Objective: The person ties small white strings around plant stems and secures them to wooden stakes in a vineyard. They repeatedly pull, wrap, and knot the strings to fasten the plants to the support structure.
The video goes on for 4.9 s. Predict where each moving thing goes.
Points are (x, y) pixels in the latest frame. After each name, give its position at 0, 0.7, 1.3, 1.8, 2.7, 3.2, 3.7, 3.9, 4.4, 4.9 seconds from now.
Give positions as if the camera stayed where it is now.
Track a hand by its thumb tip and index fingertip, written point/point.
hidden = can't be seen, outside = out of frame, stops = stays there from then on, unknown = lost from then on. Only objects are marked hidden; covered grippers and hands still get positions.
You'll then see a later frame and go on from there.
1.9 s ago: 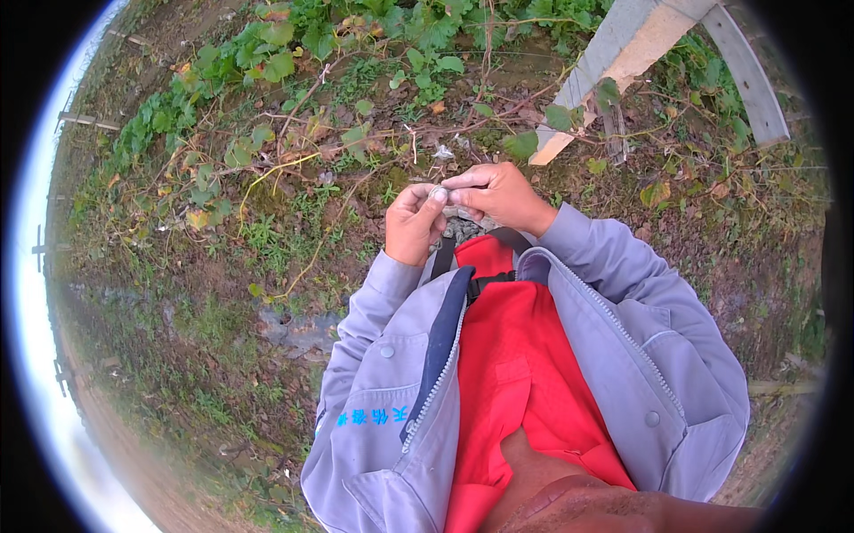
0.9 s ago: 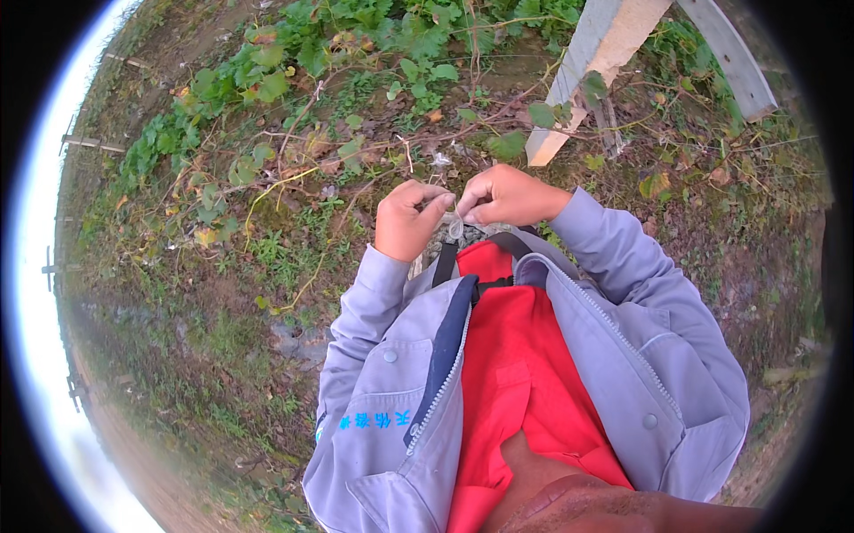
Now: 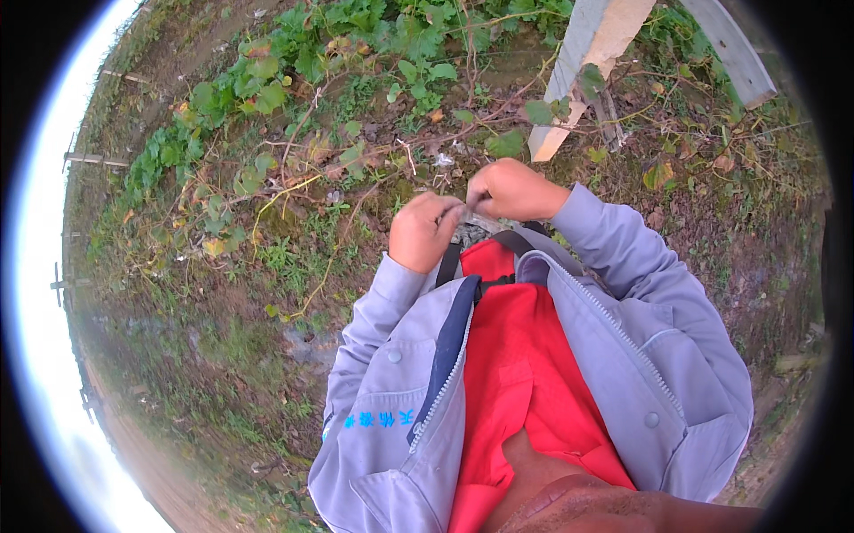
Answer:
white string: (467, 213) (434, 183) (447, 195) (439, 186) hidden hidden hidden hidden hidden hidden
left hand: (457, 211)/(454, 204) (445, 203)/(447, 198) (440, 193)/(449, 192) (439, 186)/(447, 187) (508, 222)/(508, 220) (463, 64)/(471, 58) unknown
right hand: (475, 207)/(473, 203) (452, 185)/(448, 184) (465, 195)/(456, 191) (456, 203)/(443, 186) (564, 208)/(558, 201) (585, 144)/(580, 140) outside outside outside outside

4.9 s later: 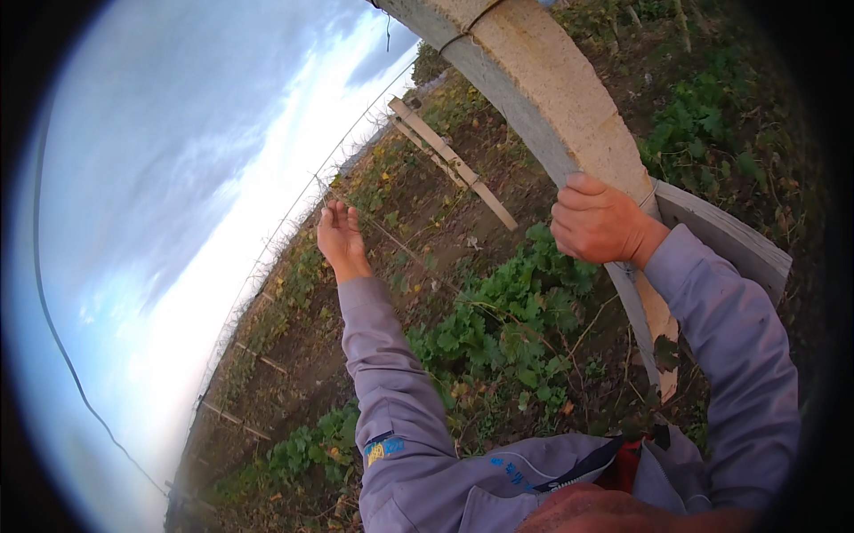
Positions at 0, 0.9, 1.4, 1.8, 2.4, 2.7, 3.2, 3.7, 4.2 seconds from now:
white string: (400, 247) (549, 310) (498, 441) (448, 525) (547, 478) (528, 469) (598, 473) (587, 473) (596, 473)
left hand: (322, 209)/(329, 202) (544, 318)/(547, 331) (189, 505)/(181, 493) outside (505, 532)/(505, 531) (451, 487)/(455, 486) (573, 517)/(585, 485) (598, 514)/(601, 507) (599, 517)/(601, 511)
right hand: (565, 230)/(574, 229) (556, 234)/(567, 231) (531, 255)/(540, 244) (539, 472)/(527, 464) outside (593, 519)/(586, 522) (601, 522)/(587, 525) (606, 504)/(591, 484) (619, 516)/(601, 500)

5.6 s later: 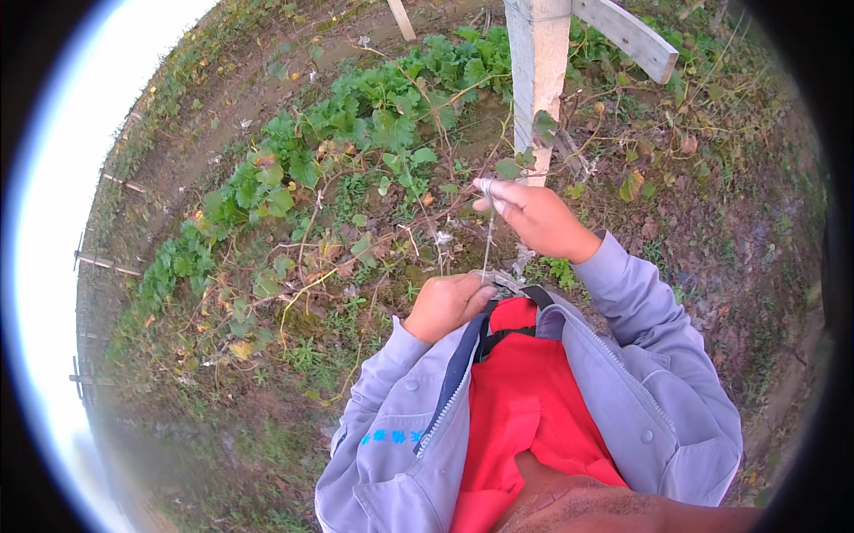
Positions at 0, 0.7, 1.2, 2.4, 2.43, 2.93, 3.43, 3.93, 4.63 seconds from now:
white string: (488, 213) (484, 220) (507, 294) (482, 231) (486, 226) (506, 245) (504, 270) (484, 256) (480, 252)
left hand: (489, 292)/(482, 287) (488, 273)/(487, 273) (487, 271)/(485, 267) (460, 258)/(460, 258) (449, 259)/(449, 260) (460, 267)/(444, 226) (494, 269)/(491, 261) (485, 264)/(484, 256) (464, 256)/(470, 254)
right hand: (500, 215)/(482, 187) (508, 236)/(483, 218) (514, 287)/(487, 286) (499, 230)/(489, 243) (502, 222)/(491, 235) (509, 235)/(505, 251) (510, 278)/(504, 276) (494, 243)/(485, 243) (494, 251)/(486, 248)

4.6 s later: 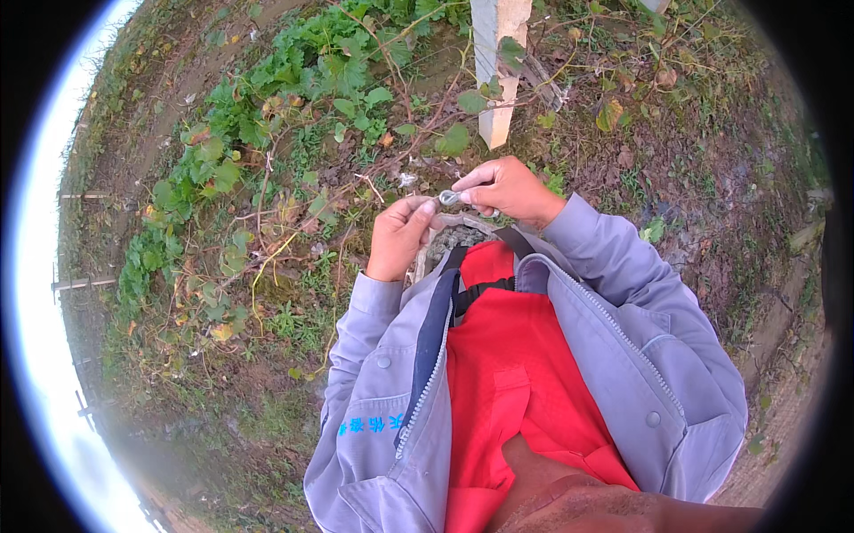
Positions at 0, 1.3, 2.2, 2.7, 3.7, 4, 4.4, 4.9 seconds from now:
white string: (448, 197) (463, 205) (455, 178) (459, 176) (461, 219) hidden hidden hidden
left hand: (430, 204)/(437, 200) (456, 214)/(454, 209) (462, 206)/(461, 204) (464, 197)/(464, 195) (457, 218)/(457, 214) (468, 243)/(464, 235) (478, 231)/(479, 227) (507, 182)/(504, 177)
right hand: (463, 195)/(454, 192) (465, 205)/(468, 202) (473, 191)/(478, 186) (475, 183)/(479, 180) (494, 206)/(491, 198) (528, 229)/(529, 224) (548, 239)/(547, 235) (587, 185)/(584, 181)

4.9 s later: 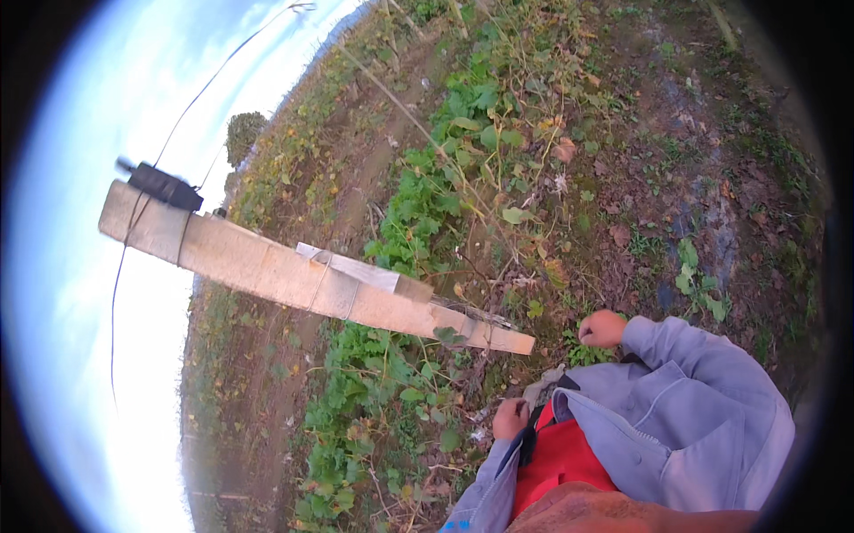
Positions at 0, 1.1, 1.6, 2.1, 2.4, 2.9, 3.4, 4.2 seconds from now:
left hand: (528, 404)/(524, 402) (555, 360)/(552, 360) (570, 334)/(560, 334) (590, 275)/(584, 273) (608, 275)/(602, 271) (616, 288)/(621, 288) (648, 234)/(649, 244) (602, 298)/(598, 305)
right hand: (586, 344)/(584, 340) (662, 277)/(663, 273) (637, 200)/(632, 201) (643, 191)/(645, 190) (632, 187)/(632, 185) (604, 174)/(605, 178) (582, 179)/(574, 181) (532, 193)/(531, 190)

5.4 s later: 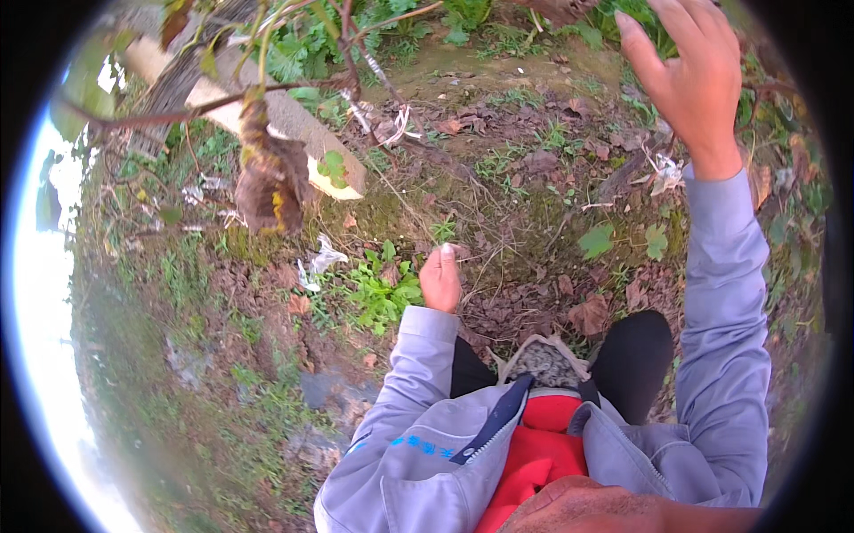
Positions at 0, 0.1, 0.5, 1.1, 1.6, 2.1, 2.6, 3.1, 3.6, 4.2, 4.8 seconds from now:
thin pale string: (416, 217) (421, 216) (431, 225) (639, 170) (632, 172) (630, 210) (647, 153) (646, 158) (619, 141) hidden hidden
left hand: (445, 245)/(456, 250) (452, 242)/(464, 243) (473, 242)/(462, 236) (626, 175)/(618, 167) (633, 158)/(620, 160) (625, 200)/(615, 196) (648, 143)/(639, 133) (639, 141)/(637, 141) (618, 165)/(609, 171) (587, 221)/(587, 194) (735, 190)/(728, 177)
right hand: (636, 21)/outside (625, 78)/(626, 53) (591, 261)/(599, 242) (653, 193)/(652, 185) (642, 235)/(639, 226) (626, 245)/(624, 239) (615, 246)/(616, 245) (619, 249)/(618, 246) (618, 248)/(617, 246) (743, 181)/(731, 173) (733, 202)/(727, 202)

